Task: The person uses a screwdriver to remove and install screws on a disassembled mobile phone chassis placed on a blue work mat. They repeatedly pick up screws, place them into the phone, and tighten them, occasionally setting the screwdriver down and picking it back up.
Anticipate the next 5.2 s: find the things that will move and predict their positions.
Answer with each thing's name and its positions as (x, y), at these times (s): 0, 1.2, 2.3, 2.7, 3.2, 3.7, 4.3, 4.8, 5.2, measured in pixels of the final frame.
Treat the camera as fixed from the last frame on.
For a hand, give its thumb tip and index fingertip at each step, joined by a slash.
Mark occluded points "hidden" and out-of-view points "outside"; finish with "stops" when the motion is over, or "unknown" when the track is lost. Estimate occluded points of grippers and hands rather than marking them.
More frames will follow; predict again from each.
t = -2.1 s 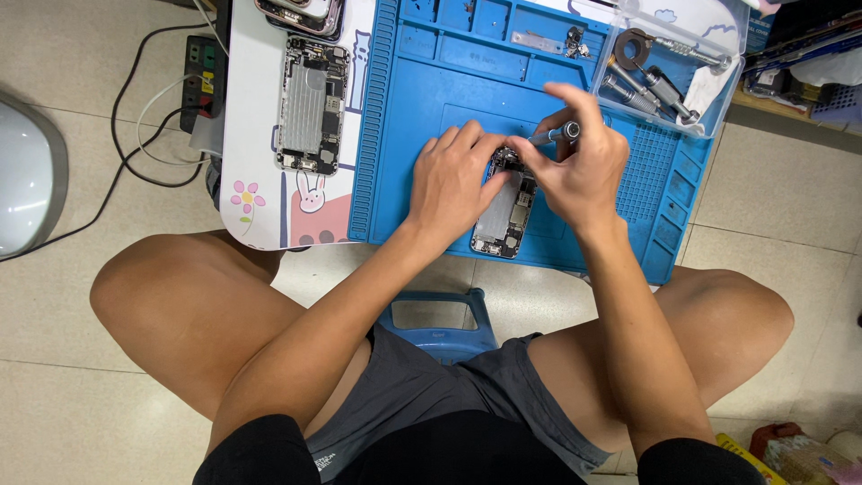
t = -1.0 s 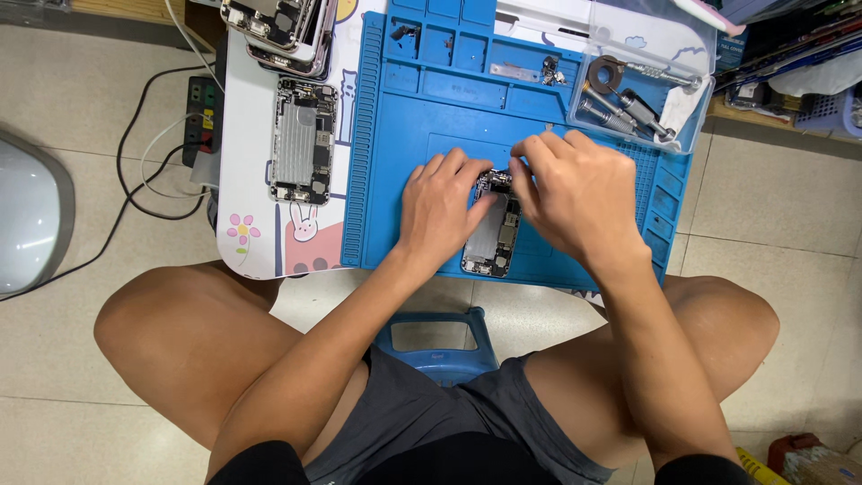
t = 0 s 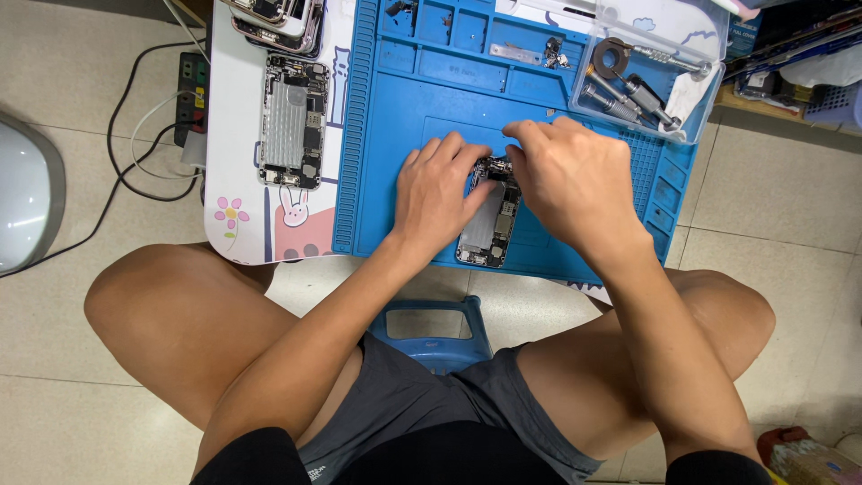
blue precision screwdriver: hidden (531, 154) (581, 166) (571, 176) (555, 185) (550, 184) (549, 175) (532, 132) (533, 145)
left hand: (490, 186)/(486, 155) (488, 187)/(487, 156) (494, 184)/(494, 170) (494, 186)/(495, 166) (491, 188)/(490, 170) (485, 195)/(486, 178) (486, 196)/(487, 181) stops
right hand: (517, 146)/(523, 140) (520, 141)/(517, 129) (568, 154)/(572, 139) (547, 166)/(553, 165) (530, 168)/(529, 168) (529, 166)/(529, 166) (521, 160)/(527, 161) (520, 152)/(530, 102) (526, 138)/(525, 140)

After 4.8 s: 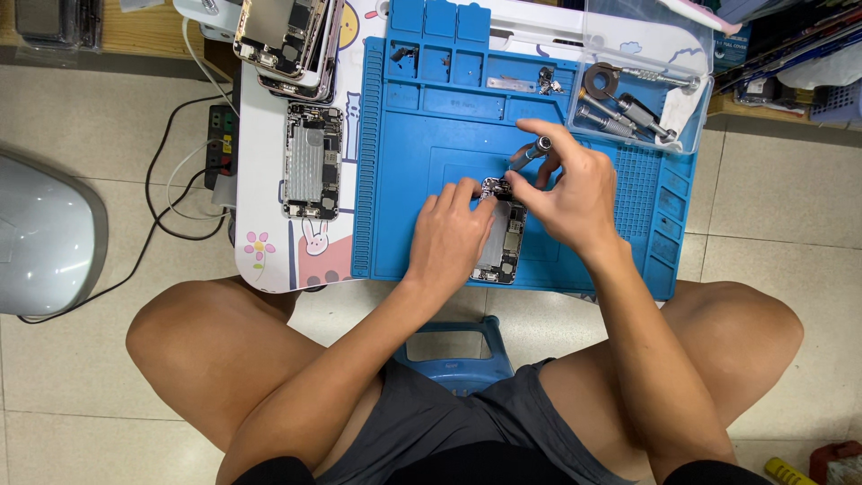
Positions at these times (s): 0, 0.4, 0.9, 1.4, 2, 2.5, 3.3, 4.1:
blue precision screwdriver: (528, 155) (529, 167) (533, 177) (535, 175) (548, 181) (544, 180) (540, 182) (532, 181)
right hand: (518, 174)/(523, 128) (522, 161)/(521, 163) (519, 171)/(523, 163) (520, 176)/(526, 164) (537, 175)/(541, 168) (533, 174)/(536, 166) (531, 175)/(534, 172) (524, 175)/(524, 151)

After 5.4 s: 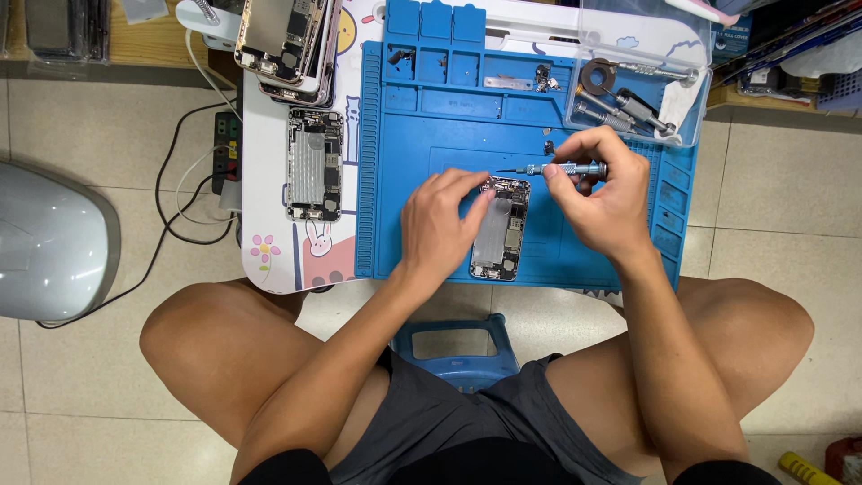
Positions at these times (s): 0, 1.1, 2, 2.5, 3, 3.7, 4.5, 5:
blue precision screwdriver: (559, 170) (613, 163) (626, 160) (623, 152) (618, 162) (611, 164) (606, 150) (548, 183)
left hand: (490, 192)/(490, 177) (489, 179)/(486, 182) (400, 62)/(400, 55) (379, 57)/(383, 72) (393, 49)/(391, 69) (388, 63)/(397, 72) (458, 97)/(459, 112) (525, 215)/(526, 210)
right hand: (551, 162)/(560, 155) (605, 153)/(617, 145) (620, 149)/(629, 141) (614, 139)/(623, 130) (613, 150)/(621, 135) (610, 151)/(615, 136) (597, 130)/(603, 122) (525, 188)/(527, 181)

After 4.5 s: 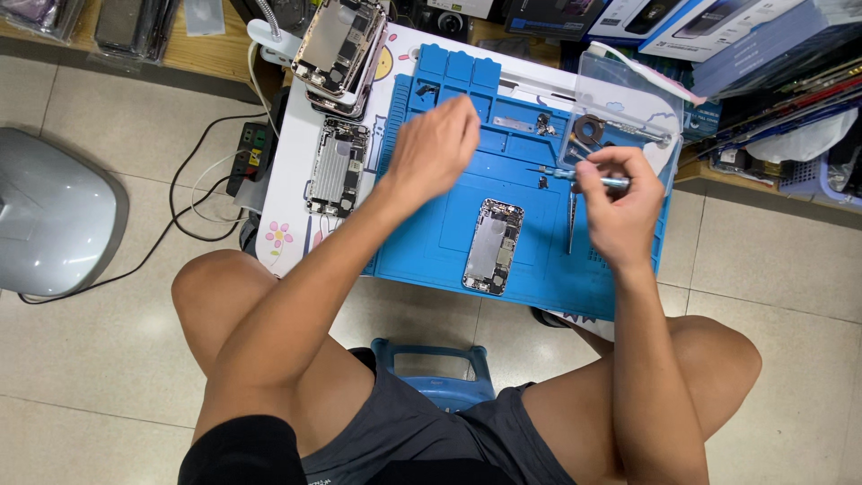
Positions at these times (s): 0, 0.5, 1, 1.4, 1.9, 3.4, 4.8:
blue precision screwdriver: (587, 178) (538, 204) (600, 206) (599, 198) (588, 205) (587, 209) (587, 202)
left hand: (470, 122)/(469, 136) (516, 227)/(518, 223) (523, 190)/(526, 186) (518, 186)/(519, 177) (525, 197)/(523, 184) (520, 200)/(523, 188) (520, 196)/(526, 166)
right hand: (582, 160)/(587, 155) (518, 205)/(521, 201) (582, 179)/(567, 199) (576, 188)/(575, 190) (558, 192)/(557, 194) (555, 194)/(555, 197) (568, 189)/(563, 193)

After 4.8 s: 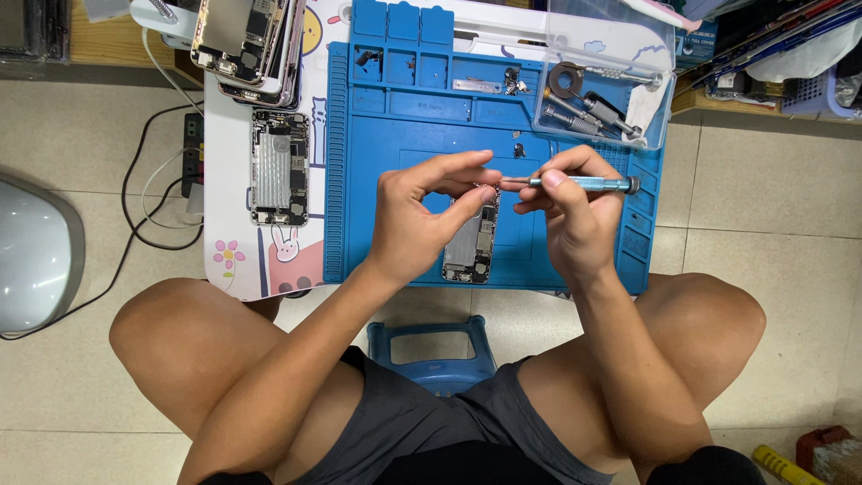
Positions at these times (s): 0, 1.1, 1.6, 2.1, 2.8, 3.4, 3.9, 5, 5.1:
blue precision screwdriver: (574, 183) (502, 173) (500, 174) (500, 174) (497, 160) (478, 175) stops
left hand: (493, 190)/(495, 155) (469, 238)/(458, 196) (469, 239)/(457, 196) (470, 239)/(458, 197) (473, 241)/(462, 190) (473, 238)/(460, 197) (475, 240)/(463, 190) (470, 288)/(464, 246) (472, 289)/(460, 244)
right hand: (550, 171)/(545, 173) (475, 166)/(487, 177) (472, 167)/(484, 176) (472, 168)/(483, 176) (460, 164)/(515, 114) (482, 155)/(479, 152) (495, 159)/(485, 151) (474, 159)/(477, 146) (469, 152)/(500, 161)

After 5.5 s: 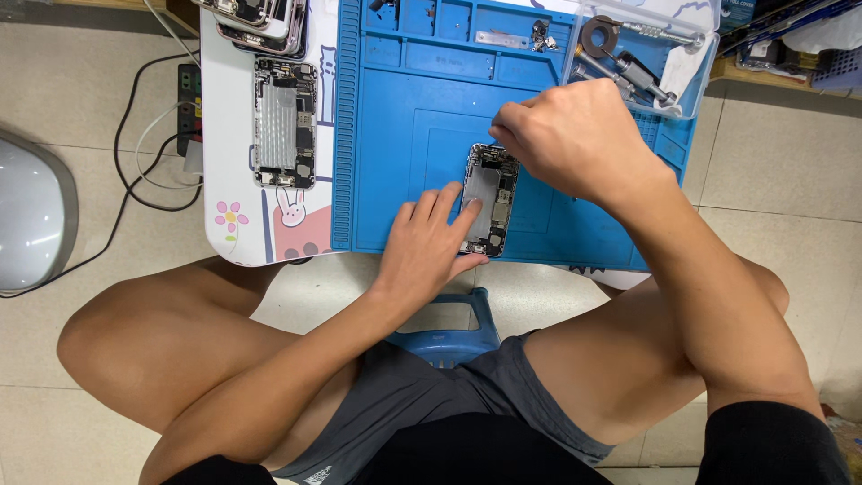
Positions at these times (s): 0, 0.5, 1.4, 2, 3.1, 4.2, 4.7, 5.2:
blue precision screwdriver: (500, 135) (503, 134) (520, 117) (517, 107) (517, 108) (502, 127) (498, 133) (499, 140)
open phone chassis: (486, 199) (492, 199) (497, 191) (498, 186) (490, 193) (490, 197) stops
left hand: (488, 261)/(474, 202) (504, 257)/(476, 211) (513, 246)/(493, 203) (515, 233)/(487, 199) (501, 252)/(484, 205) (499, 257)/(483, 208) (496, 261)/(477, 217) (483, 265)/(467, 222)
right hand: (496, 125)/(528, 137) (504, 117)/(508, 116) (505, 96)/(560, 100) (517, 122)/(513, 110) (502, 109)/(536, 95) (493, 89)/(517, 95) (489, 104)/(511, 106) (498, 119)/(547, 147)

